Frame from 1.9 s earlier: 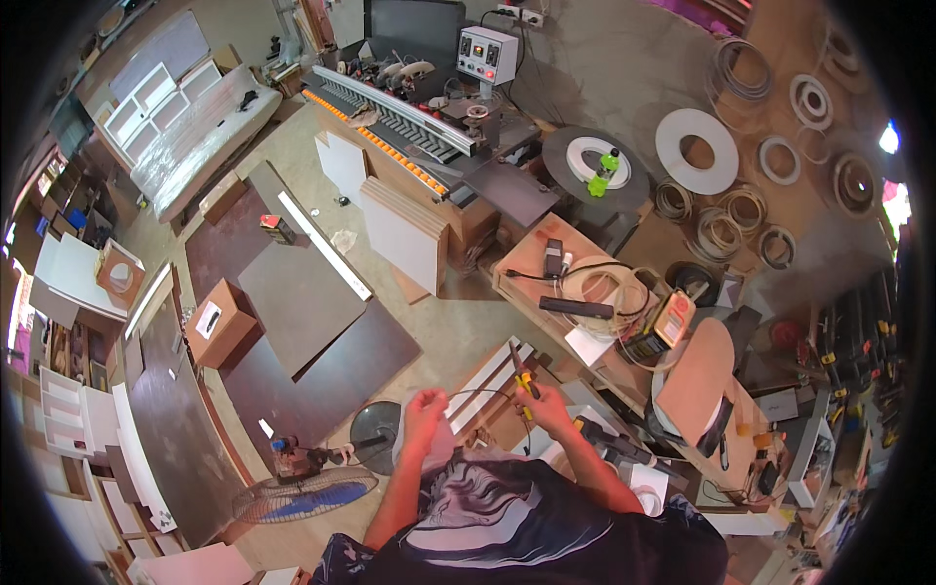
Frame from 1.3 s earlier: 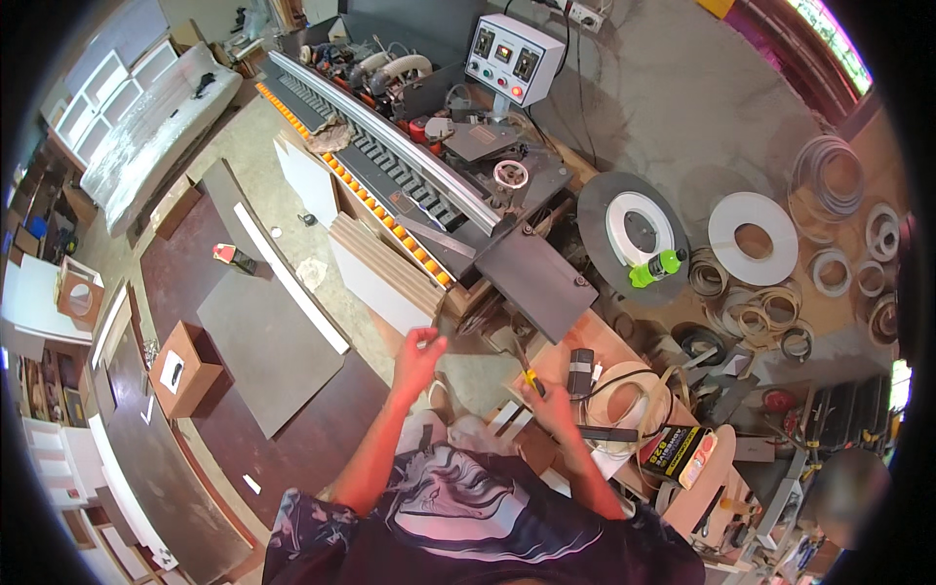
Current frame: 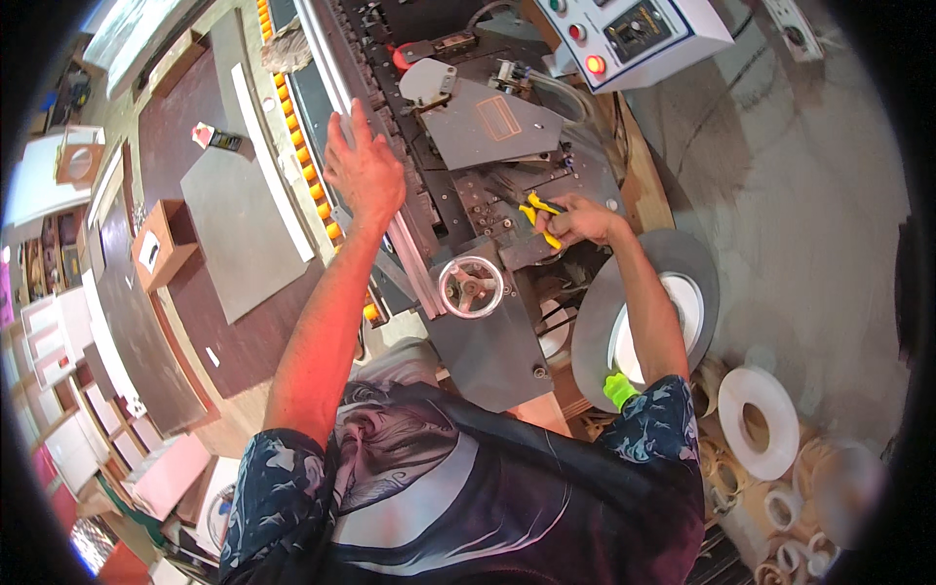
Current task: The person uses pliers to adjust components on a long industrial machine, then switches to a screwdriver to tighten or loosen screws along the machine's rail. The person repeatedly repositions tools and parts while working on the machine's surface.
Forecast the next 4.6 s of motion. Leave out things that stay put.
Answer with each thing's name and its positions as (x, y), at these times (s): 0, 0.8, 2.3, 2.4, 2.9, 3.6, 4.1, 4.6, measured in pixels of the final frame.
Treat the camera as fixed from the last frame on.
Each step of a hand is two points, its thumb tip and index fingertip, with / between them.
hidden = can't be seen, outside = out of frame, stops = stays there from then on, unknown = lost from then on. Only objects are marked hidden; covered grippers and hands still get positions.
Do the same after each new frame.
left hand: (381, 141)/(356, 103) (386, 137)/(369, 94) (387, 138)/(382, 101) stops

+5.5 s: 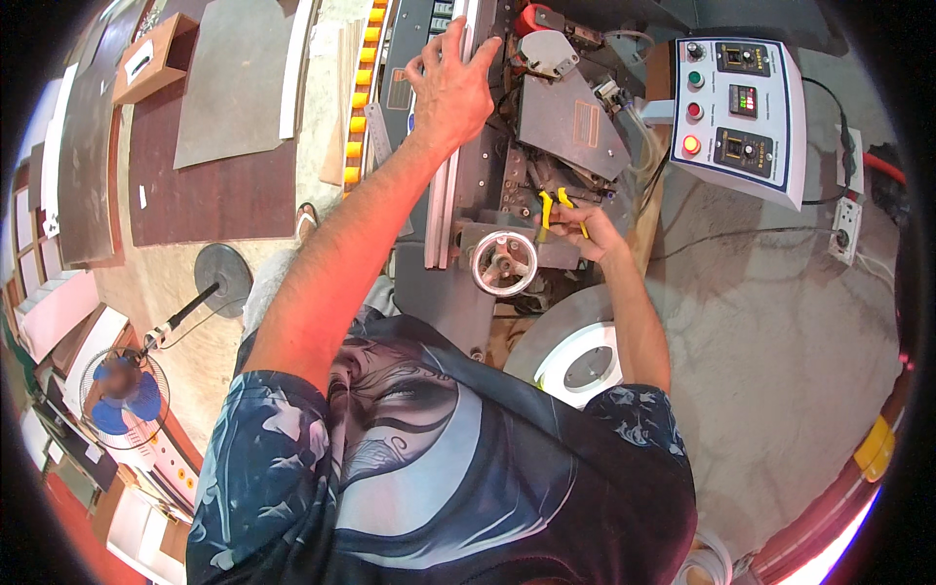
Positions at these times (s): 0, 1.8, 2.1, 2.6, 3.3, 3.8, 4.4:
yellow-handled pliers: (554, 197) (556, 227) (548, 225) (542, 194) (552, 192) (545, 185) (545, 186)
right hand: (560, 206)/(544, 209) (550, 244)/(553, 248) (538, 228)/(540, 221) (542, 220)/(538, 203) (546, 209)/(547, 203) (543, 213)/(539, 197) (547, 218)/(544, 195)

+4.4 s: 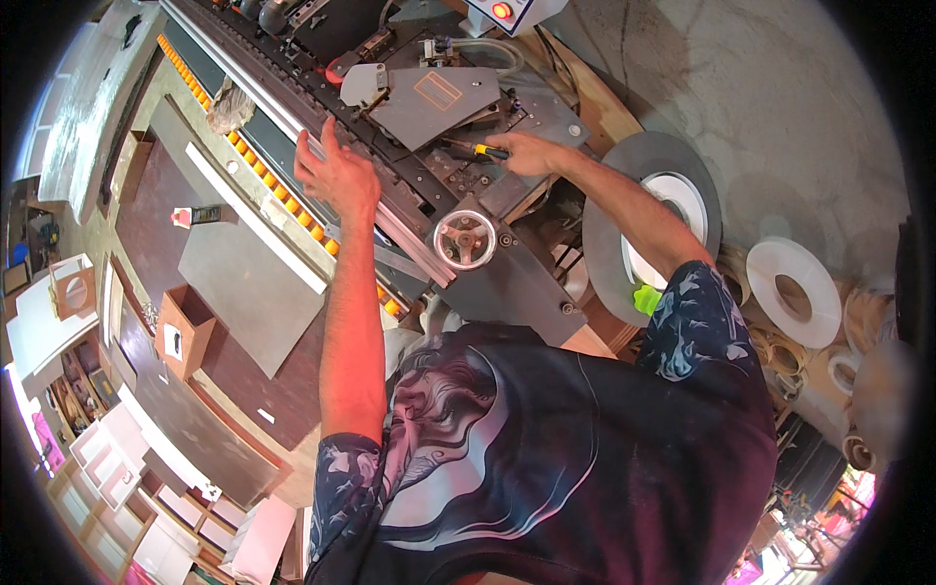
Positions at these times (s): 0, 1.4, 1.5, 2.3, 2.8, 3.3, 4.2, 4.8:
right hand: (506, 167)/(490, 155) (506, 167)/(498, 151) (507, 167)/(501, 149) (525, 157)/(501, 152) (523, 163)/(497, 152) (499, 151)/(494, 159) (495, 165)/(498, 162) (509, 164)/(503, 162)

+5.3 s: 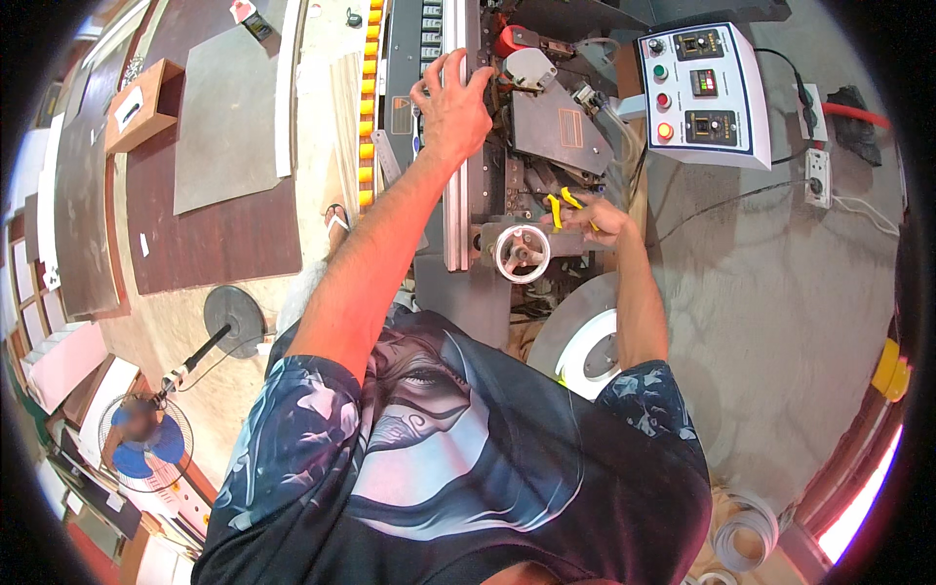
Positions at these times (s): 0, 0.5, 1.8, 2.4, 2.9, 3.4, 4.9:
yellow-handled pliers: (559, 197) (555, 197) (568, 220) (551, 200) (556, 205) (559, 201) (554, 195)

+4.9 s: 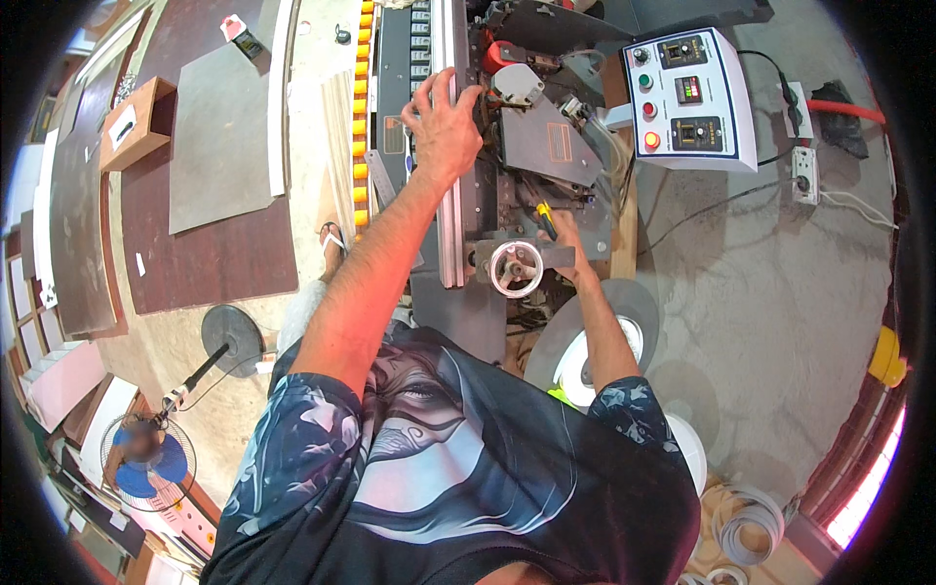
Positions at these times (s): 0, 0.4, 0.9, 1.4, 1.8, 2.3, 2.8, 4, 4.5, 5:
yellow-handled pliers: (543, 209) (539, 208) (550, 213) (572, 223) stops
right hand: (538, 234)/(540, 212) (536, 226)/(546, 211) (547, 240)/(558, 215) (544, 198)/(544, 204) (520, 175)/(525, 182) (514, 176)/(521, 176) (513, 177)/(525, 180) (519, 173)/(514, 175) (523, 175)/(519, 175) (531, 191)/(527, 192)

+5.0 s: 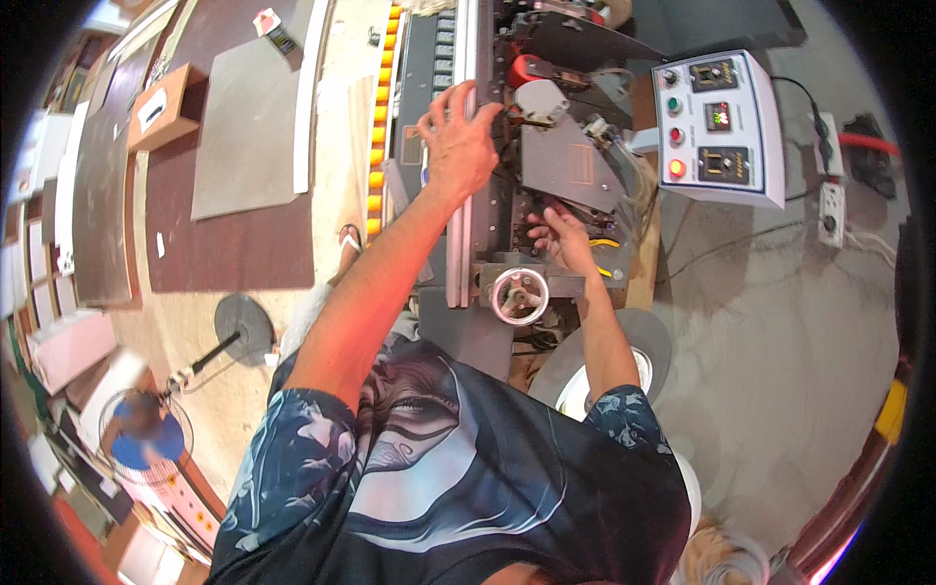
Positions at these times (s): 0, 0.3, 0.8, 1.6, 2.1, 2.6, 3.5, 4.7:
yellow-handled pliers: (594, 250) (594, 250) (591, 266) (561, 234) (564, 234) (557, 230) (557, 229) (590, 240)
right hand: (550, 213)/(546, 213) (582, 272)/(597, 252) (575, 270)/(579, 264) (556, 250)/(557, 239) (559, 251)/(558, 240) (555, 248)/(557, 238) (555, 258)/(567, 245) (548, 199)/(543, 192)

